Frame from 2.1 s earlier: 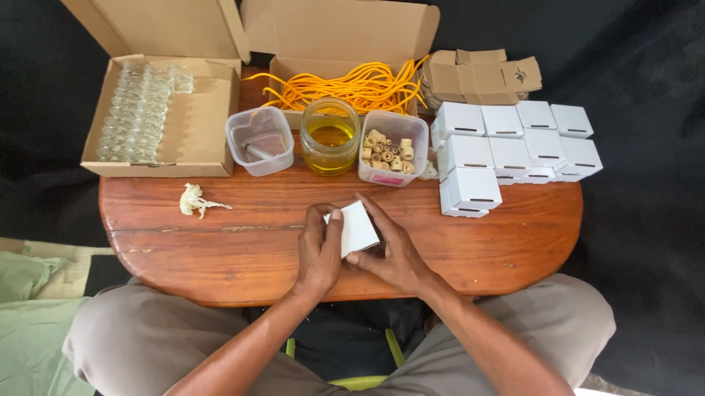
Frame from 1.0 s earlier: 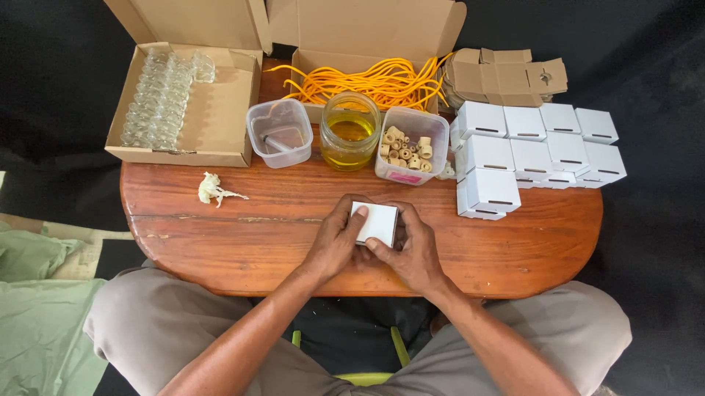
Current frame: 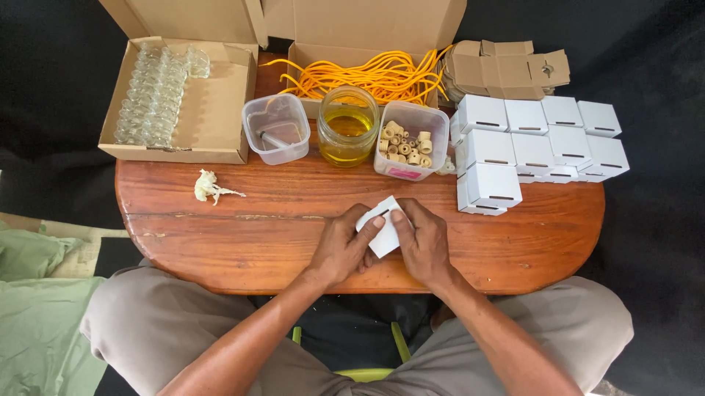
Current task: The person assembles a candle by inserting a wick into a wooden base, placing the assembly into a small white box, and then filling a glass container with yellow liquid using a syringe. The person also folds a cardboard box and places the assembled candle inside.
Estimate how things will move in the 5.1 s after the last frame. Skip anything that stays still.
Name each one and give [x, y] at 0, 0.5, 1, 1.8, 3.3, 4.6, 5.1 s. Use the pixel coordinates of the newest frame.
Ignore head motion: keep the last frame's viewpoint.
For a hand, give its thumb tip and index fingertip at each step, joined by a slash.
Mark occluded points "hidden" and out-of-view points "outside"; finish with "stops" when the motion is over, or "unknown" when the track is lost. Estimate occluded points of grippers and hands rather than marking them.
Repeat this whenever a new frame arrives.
small white cardboard box: [381, 227] [380, 217] [414, 237] [401, 246] [537, 200] stops
left hand: [382, 219]/[383, 226] [367, 210]/[374, 209] [407, 251]/[396, 213] [383, 225]/[382, 207] [528, 260]/[543, 232] [518, 272]/[537, 234] [451, 289]/[464, 269]
right hand: [398, 212]/[388, 209] [387, 218]/[392, 181] [428, 212]/[410, 215] [406, 224]/[389, 214] [551, 189]/[551, 186] [550, 199]/[539, 186] [589, 171]/[586, 201]

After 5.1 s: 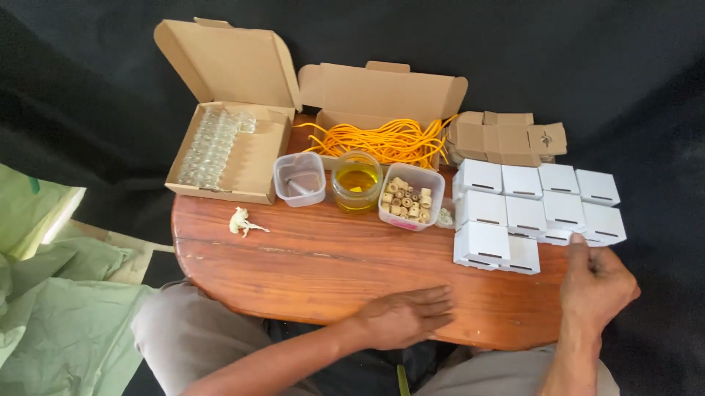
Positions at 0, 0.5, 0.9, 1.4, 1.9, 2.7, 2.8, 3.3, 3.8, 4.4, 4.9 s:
small clear glass bottle: [247, 125] [247, 125] [247, 125] [252, 121] [254, 122] [248, 178] [248, 185] [255, 191] [251, 185] [277, 195] [360, 254]
crumpled white tissue: [241, 222] [241, 222] [241, 222] [241, 222] [241, 222] [258, 225] [260, 226] [270, 227] [319, 233] [322, 241] [338, 256]
left hand: [437, 334]/[453, 317] [328, 245]/[340, 227] [264, 137]/[239, 121] [260, 126]/[243, 125] [254, 127]/[247, 125] [231, 168]/[246, 164] [226, 166]/[252, 167] [252, 170]/[261, 172] [242, 172]/[254, 161] [267, 180]/[285, 184] [352, 246]/[374, 248]
right hand: [578, 237]/[576, 266] [394, 270]/[384, 247] [379, 267]/[375, 254] [382, 266]/[375, 254] [380, 266]/[375, 254] [265, 242]/[255, 236] [245, 244]/[238, 223] [270, 250]/[261, 245] [327, 250]/[312, 239] [325, 247]/[318, 239] [353, 281]/[344, 280]

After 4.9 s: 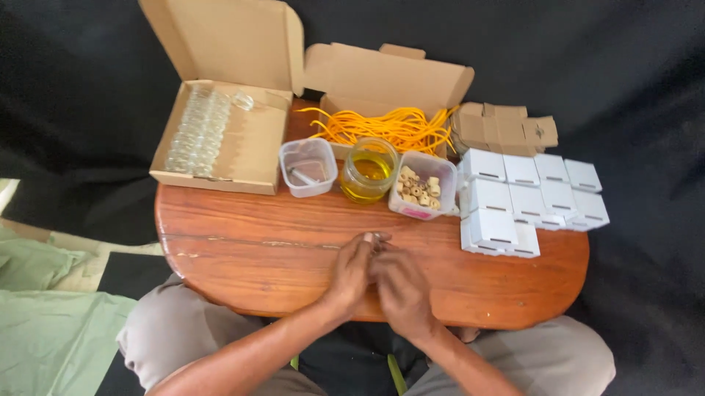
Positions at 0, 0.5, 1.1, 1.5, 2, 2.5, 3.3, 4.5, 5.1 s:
small clear glass bottle: [376, 243] [376, 251] [383, 262] [376, 248] [378, 254] [384, 251] [393, 254] [398, 258] [389, 249]
crumpled white tissue: [355, 245] [373, 262] [385, 251] [390, 252] [376, 265] [383, 261] [405, 245] [402, 250] [386, 246]
left hand: [367, 235]/[388, 237] [370, 241]/[390, 245] [384, 244]/[400, 248] [370, 232]/[381, 237] [375, 235]/[382, 246] [377, 242]/[389, 243] [399, 258]/[403, 238] [396, 263]/[405, 243] [396, 257]/[393, 240]
right hand: [382, 270]/[368, 270] [383, 263]/[376, 263] [399, 257]/[394, 259] [398, 250]/[397, 249] [383, 264]/[382, 261] [394, 258]/[391, 256] [416, 249]/[415, 249] [405, 249]/[408, 253] [396, 257]/[394, 245]

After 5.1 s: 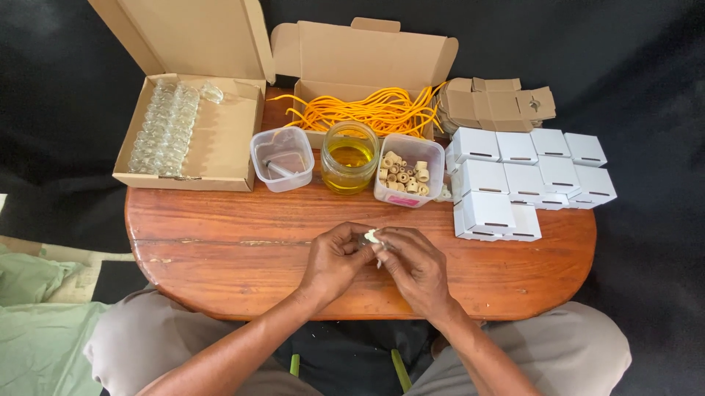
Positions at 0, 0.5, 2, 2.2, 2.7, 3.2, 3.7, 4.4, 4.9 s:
small clear glass bottle: [371, 240] [381, 249] [382, 238] [386, 239] [374, 249] [374, 244] [378, 242] [383, 235] [374, 246]
crumpled white tissue: [373, 238] [372, 241] [377, 247] [375, 244] [371, 235] [367, 235] [370, 238] [352, 276] [276, 259]
left hand: [381, 248]/[377, 231] [378, 239]/[371, 232] [372, 242]/[375, 247] [372, 240]/[372, 246] [369, 236]/[368, 239] [361, 240]/[364, 242] [367, 244]/[369, 247] [349, 271]/[345, 276] [226, 231]/[217, 221]
right hand: [378, 249]/[375, 236] [372, 256]/[376, 228] [377, 260]/[383, 221] [382, 257]/[387, 220] [365, 267]/[377, 227] [369, 262]/[381, 225] [372, 259]/[383, 224] [377, 250]/[389, 217] [363, 252]/[371, 229]

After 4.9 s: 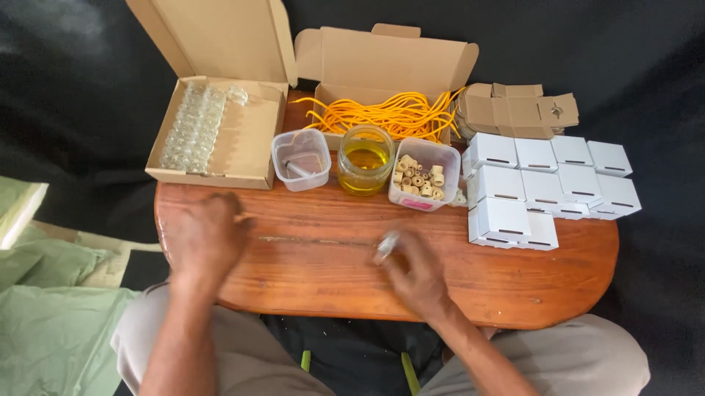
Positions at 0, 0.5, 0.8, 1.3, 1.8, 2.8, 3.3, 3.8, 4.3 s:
small clear glass bottle: [386, 247] [376, 241] [367, 214] [363, 214] stops
crumpled white tissue: [291, 256] [227, 238] stops
clear plastic syringe: [298, 169] [298, 169] [298, 169] [298, 169] [320, 163] [373, 146] [364, 142] [363, 150] hidden
left hand: [245, 227]/[236, 217] [379, 244]/[373, 247] [366, 218]/[365, 214] [354, 224]/[355, 220] [342, 228]/[342, 226] [372, 156]/[371, 143] [367, 150]/[365, 135] [366, 159]/[361, 147] [358, 154]/[360, 148]
right hand: [374, 253]/[383, 231] [373, 259]/[388, 230] [377, 261]/[373, 254] [305, 160]/[304, 167] [303, 167]/[304, 162] [375, 133]/[374, 128] [379, 132]/[374, 127] [380, 142]/[373, 142] [374, 151]/[378, 152]

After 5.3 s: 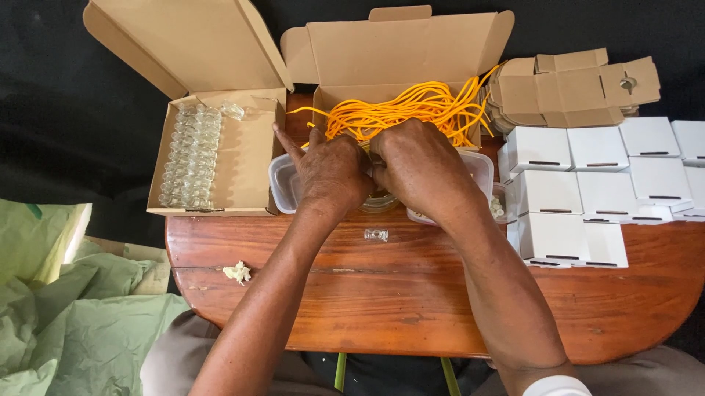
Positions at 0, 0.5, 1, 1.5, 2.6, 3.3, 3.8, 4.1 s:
small clear glass bottle: [377, 234] [377, 234] [377, 234] [377, 234] [377, 234] [406, 267] [417, 284] [419, 285]
clear plastic syringe: hidden hidden [375, 168] [388, 150] [408, 131] [458, 269] [466, 265] [458, 264]
left hand: [370, 171]/[362, 167] [367, 169]/[363, 167] [364, 169]/[367, 170] [383, 166]/[385, 161] [379, 249]/[359, 217] [416, 282]/[412, 263] [425, 297]/[425, 276] [427, 304]/[426, 281]
right hand: [380, 163]/[388, 167] [379, 162]/[384, 161] [384, 148]/[385, 152] [403, 117]/[402, 109] [395, 142]/[409, 126] [463, 250]/[485, 199] [461, 271]/[514, 204] [456, 267]/[519, 213]

